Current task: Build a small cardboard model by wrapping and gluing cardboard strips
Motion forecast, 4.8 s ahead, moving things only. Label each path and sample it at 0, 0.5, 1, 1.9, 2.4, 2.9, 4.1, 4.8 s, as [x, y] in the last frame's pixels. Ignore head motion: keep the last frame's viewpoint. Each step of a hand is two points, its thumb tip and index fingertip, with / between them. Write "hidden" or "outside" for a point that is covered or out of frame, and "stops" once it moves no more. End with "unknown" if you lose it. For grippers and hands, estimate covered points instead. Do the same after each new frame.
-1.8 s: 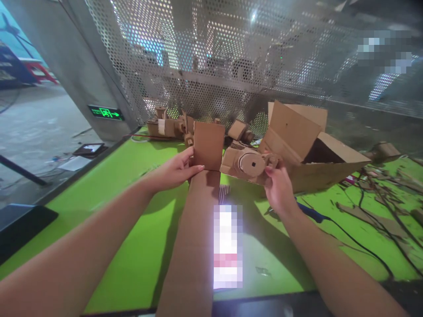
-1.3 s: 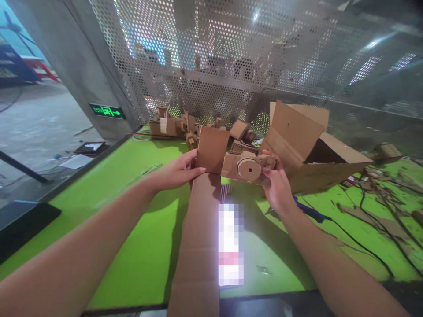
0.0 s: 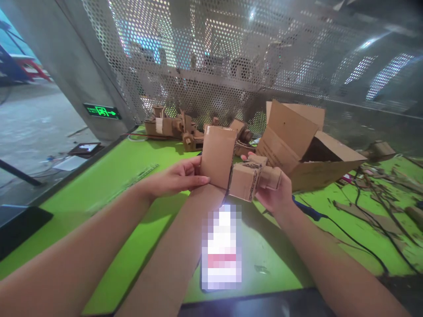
long cardboard strip: [187, 229] [187, 229] [187, 236] [210, 194] [214, 208] [209, 216] [212, 216] [215, 217]
cardboard camera model: [252, 179] [254, 177] [262, 171] [251, 171] [246, 153] stops
left hand: [210, 181]/[220, 168] [210, 179]/[220, 168] [213, 191]/[219, 184] [179, 141]/[176, 138] [195, 148]/[193, 143] [214, 167]/[217, 159] stops
right hand: [267, 166]/[252, 158] [266, 164]/[251, 157] [274, 162]/[261, 152] [267, 163]/[262, 154] [252, 165]/[244, 165] [251, 168]/[251, 168] [249, 167]/[254, 166] [247, 168]/[253, 165]

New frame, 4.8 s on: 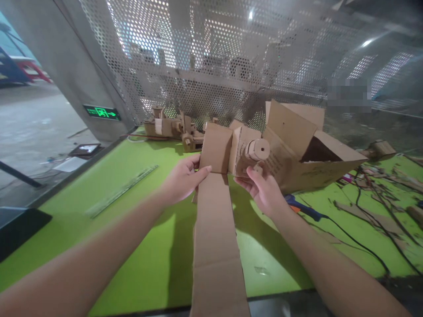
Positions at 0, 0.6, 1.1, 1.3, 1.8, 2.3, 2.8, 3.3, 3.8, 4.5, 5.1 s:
long cardboard strip: [215, 218] [215, 219] [214, 217] [208, 212] [210, 214] [214, 219] [217, 226] [226, 238] [228, 238] [226, 237] [285, 210]
cardboard camera model: [248, 153] [247, 153] [232, 173] [235, 162] [239, 158] [234, 165] [233, 161] [224, 162] [222, 161] stops
left hand: [214, 168]/[216, 160] [216, 168]/[215, 161] [210, 162]/[209, 156] [202, 156]/[202, 152] [206, 159]/[205, 154] [204, 161]/[203, 157] [205, 171]/[205, 167] [218, 182]/[216, 176] [214, 166]/[219, 167] [213, 159]/[222, 165] [225, 173]/[225, 182]
right hand: [246, 169]/[252, 166] [250, 166]/[252, 166] [242, 169]/[243, 174] [245, 166]/[246, 170] [253, 159]/[251, 163] [243, 169]/[248, 172] [248, 166]/[249, 168] [233, 183]/[237, 171] [235, 181]/[233, 163] [225, 212]/[234, 161] [228, 199]/[236, 165]

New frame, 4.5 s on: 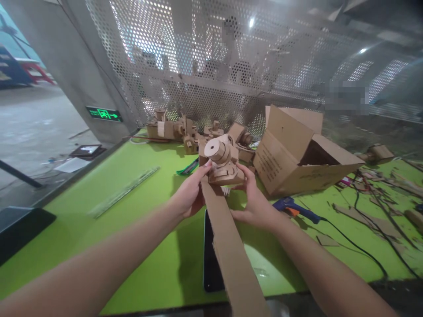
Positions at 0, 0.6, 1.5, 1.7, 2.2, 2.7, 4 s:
long cardboard strip: [227, 238] [284, 212] [287, 203] [287, 203] [291, 196] [285, 173] [287, 199]
left hand: [214, 161]/[223, 167] [226, 175]/[225, 184] [227, 180]/[226, 184] [226, 180]/[224, 180] [222, 185]/[226, 174] [234, 199]/[231, 181] [220, 183]/[221, 168]
right hand: [225, 213]/[235, 163] [229, 201]/[236, 167] [257, 213]/[239, 174] [258, 216]/[239, 175] [274, 207]/[245, 188] [266, 192]/[255, 186] [253, 204]/[241, 192]

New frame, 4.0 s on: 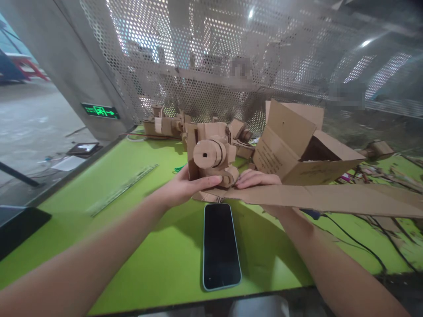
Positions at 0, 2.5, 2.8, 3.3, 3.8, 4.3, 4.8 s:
long cardboard strip: [288, 195] [261, 224] [253, 228] [251, 221] [248, 214] [247, 229] [241, 233]
cardboard camera model: [213, 155] [237, 168] [237, 168] [237, 168] [240, 175] [228, 161] [218, 158]
left hand: [219, 180]/[220, 165] [220, 178]/[223, 184] [226, 177]/[226, 184] [218, 176]/[216, 180] [211, 168]/[207, 169] [225, 164]/[231, 173] [217, 155]/[225, 164]
right hand: [253, 201]/[241, 189] [233, 205]/[221, 191] [231, 198]/[221, 186] [234, 194]/[224, 182] [238, 191]/[240, 163] [229, 191]/[241, 159] [245, 180]/[242, 160]

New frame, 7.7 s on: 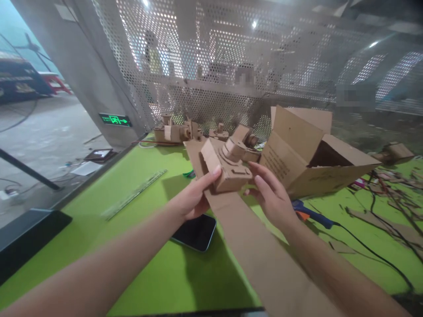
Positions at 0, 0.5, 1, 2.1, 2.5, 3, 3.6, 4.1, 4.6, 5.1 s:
long cardboard strip: [246, 236] [234, 234] [225, 230] [234, 237] [238, 238] [236, 232] [240, 242] [241, 242] [236, 237] [239, 237]
cardboard camera model: [227, 165] [243, 168] [260, 161] [239, 170] [240, 169] [249, 168] [238, 170] [240, 170] stops
left hand: [223, 169]/[235, 173] [224, 172]/[237, 187] [212, 165]/[237, 192] [230, 178]/[239, 176] [238, 179]/[234, 162] [237, 177]/[234, 158] [239, 184]/[232, 159] [239, 186]/[226, 158] [234, 180]/[222, 157] [235, 180]/[216, 157]
right hand: [254, 179]/[248, 166] [257, 174]/[248, 173] [269, 171]/[262, 169] [252, 179]/[246, 181] [252, 183]/[240, 176] [265, 179]/[248, 177] [239, 197]/[237, 171] [238, 199]/[240, 171] [243, 188]/[263, 159] [245, 193]/[260, 165]

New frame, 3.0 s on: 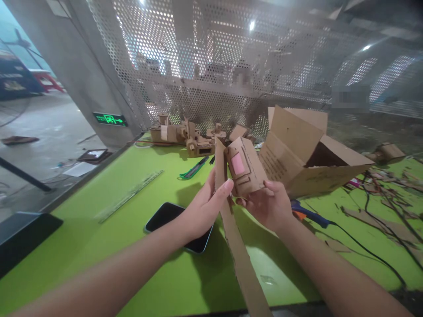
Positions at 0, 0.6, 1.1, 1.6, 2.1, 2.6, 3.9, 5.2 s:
long cardboard strip: [233, 233] [237, 243] [238, 243] [233, 239] [236, 239] [236, 236] [226, 226] [225, 222]
cardboard camera model: [246, 168] [235, 171] [237, 171] [243, 168] [240, 170] [236, 170] [241, 163] [240, 162]
left hand: [234, 178]/[231, 159] [236, 185]/[229, 160] [236, 187]/[223, 159] [231, 181]/[219, 157] [232, 181]/[213, 158] [228, 180]/[219, 163] [220, 174]/[215, 162] [219, 172]/[218, 166]
right hand: [262, 180]/[245, 178] [236, 198]/[235, 172] [235, 200]/[237, 171] [240, 189]/[260, 159] [242, 194]/[257, 166] [237, 190]/[249, 168] [251, 177]/[251, 171] [248, 179]/[247, 172]

